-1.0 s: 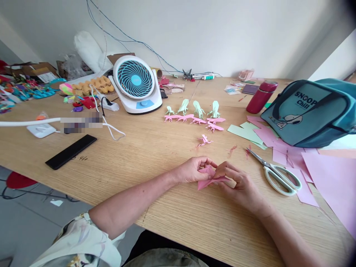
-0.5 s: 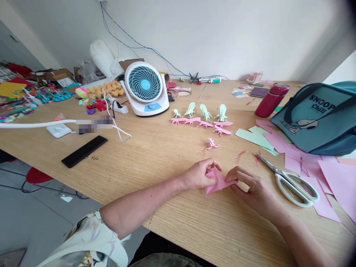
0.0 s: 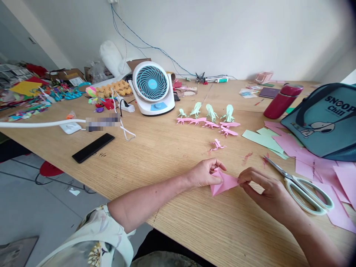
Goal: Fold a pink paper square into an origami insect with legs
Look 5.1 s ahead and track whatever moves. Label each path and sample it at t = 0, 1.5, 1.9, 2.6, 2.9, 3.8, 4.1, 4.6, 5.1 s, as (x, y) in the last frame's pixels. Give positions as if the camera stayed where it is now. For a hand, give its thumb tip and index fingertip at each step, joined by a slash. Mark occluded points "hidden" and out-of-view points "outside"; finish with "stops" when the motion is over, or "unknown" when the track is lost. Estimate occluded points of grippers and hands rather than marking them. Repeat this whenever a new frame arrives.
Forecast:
left hand: (223, 184)/(225, 172) (239, 183)/(230, 180) (241, 197)/(232, 179) (226, 182)/(231, 177) (223, 181)/(232, 178) (231, 179)/(233, 177) (231, 182)/(233, 179) (232, 184)/(232, 183) (233, 183)/(232, 180)
right hand: (244, 183)/(241, 187) (234, 186)/(232, 187) (234, 183)/(235, 185) (239, 180)/(237, 182) (236, 178)/(236, 183) (244, 175)/(240, 175) (240, 182)/(233, 178) (240, 181)/(237, 184) (236, 182)/(234, 173)

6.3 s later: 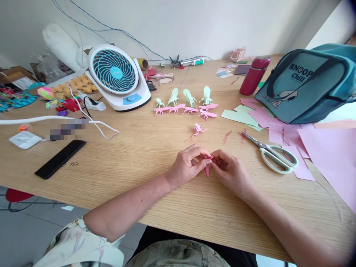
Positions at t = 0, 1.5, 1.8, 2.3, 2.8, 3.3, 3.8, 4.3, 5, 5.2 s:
partly folded pink origami paper: (207, 165) (208, 170) (207, 172) (206, 173) (206, 173) (207, 174) (206, 174) (205, 176) stops
left hand: (211, 160)/(211, 159) (205, 161)/(211, 165) (206, 162)/(213, 166) (207, 161)/(212, 162) (210, 163)/(210, 164) (210, 161)/(207, 164) (211, 162)/(211, 165) (203, 169)/(204, 171) (199, 175)/(210, 172) (199, 175)/(210, 171)
right hand: (208, 163)/(208, 164) (207, 163)/(208, 169) (206, 165)/(207, 168) (208, 163)/(209, 167) (210, 163)/(213, 170) (207, 167)/(208, 170) (208, 167)/(212, 173) (209, 170)/(208, 173) (218, 178)/(208, 178) (220, 181)/(207, 178)

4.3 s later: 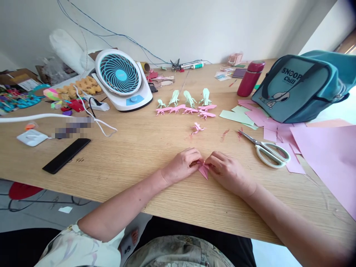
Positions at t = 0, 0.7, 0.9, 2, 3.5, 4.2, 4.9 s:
partly folded pink origami paper: (204, 170) (204, 171) (204, 171) (205, 175) (207, 176) stops
left hand: (202, 164)/(203, 166) (198, 169)/(209, 166) (199, 170)/(209, 166) (196, 173)/(207, 167) (204, 174)/(210, 169) (204, 174)/(210, 170) (205, 170)/(209, 164)
right hand: (208, 165)/(207, 168) (216, 172)/(207, 172) (218, 174)/(206, 172) (212, 181)/(205, 181) (215, 181)/(208, 183) (214, 183)/(208, 183) (212, 180)/(206, 176)

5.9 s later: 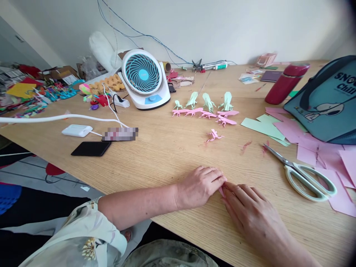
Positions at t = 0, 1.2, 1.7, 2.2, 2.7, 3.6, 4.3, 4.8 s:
partly folded pink origami paper: (222, 189) (222, 184) (223, 185) (224, 186) (228, 191) (231, 191) (234, 189) (236, 189)
left hand: (220, 187)/(226, 181) (223, 188)/(226, 182) (220, 185)/(227, 180) (219, 186)/(228, 180) (227, 190)/(231, 184) (227, 189)/(236, 184) (233, 191)/(234, 189) (230, 186)/(236, 196)
right hand: (226, 198)/(221, 191) (229, 199)/(223, 195) (227, 192)/(225, 190) (233, 198)/(227, 194) (238, 206)/(226, 194) (240, 211)/(230, 196) (244, 208)/(233, 197) (244, 212)/(238, 209)

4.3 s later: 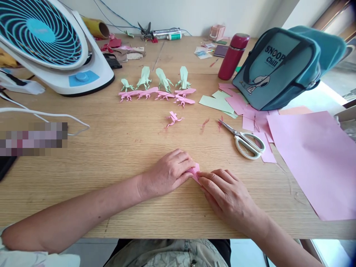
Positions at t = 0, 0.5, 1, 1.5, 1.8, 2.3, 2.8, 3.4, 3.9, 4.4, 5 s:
partly folded pink origami paper: (195, 172) (196, 171) (199, 174) (201, 172) (203, 168) (200, 169) (198, 167) (197, 168) (198, 165) (194, 169) (193, 170)
left hand: (194, 174)/(196, 171) (190, 171)/(197, 179) (191, 172)/(197, 176) (193, 177)/(198, 174) (197, 176)/(202, 167) (192, 167)/(203, 160) (194, 165)/(201, 158) (194, 174)/(200, 158) (190, 171)/(197, 164) (194, 170)/(196, 169) (187, 171)/(191, 173)
right hand: (204, 187)/(194, 180) (205, 190)/(200, 190) (207, 176)/(199, 170) (204, 173)/(200, 166) (205, 171)/(206, 166) (206, 171)/(202, 165) (206, 170)/(199, 164) (209, 168)/(203, 168) (207, 167)/(208, 173) (198, 168)/(196, 171) (197, 166)/(195, 167)

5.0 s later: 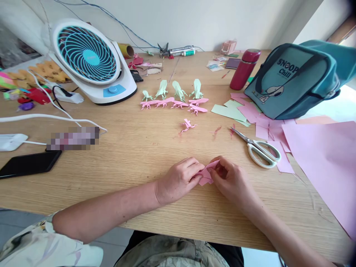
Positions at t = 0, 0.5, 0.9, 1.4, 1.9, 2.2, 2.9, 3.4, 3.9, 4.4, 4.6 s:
partly folded pink origami paper: (206, 174) (203, 174) (203, 173) (203, 175) (201, 176) (200, 175) (198, 172) (200, 171) (196, 174) (191, 181) (191, 183)
left hand: (200, 174)/(205, 176) (197, 177)/(199, 174) (197, 178)/(199, 174) (199, 180)/(201, 175) (202, 189)/(202, 183) (200, 188)/(200, 182) (194, 179)/(199, 178) (196, 179)/(203, 172) (191, 168)/(193, 167) (198, 174)/(199, 167) (200, 175)/(198, 170)
right hand: (210, 170)/(208, 171) (205, 166)/(203, 168) (203, 164)/(203, 166) (204, 165)/(204, 170) (201, 167)/(201, 173) (200, 168)/(197, 173) (206, 164)/(197, 167) (207, 164)/(198, 164) (202, 163)/(197, 166) (197, 168)/(199, 163) (197, 169)/(197, 162)

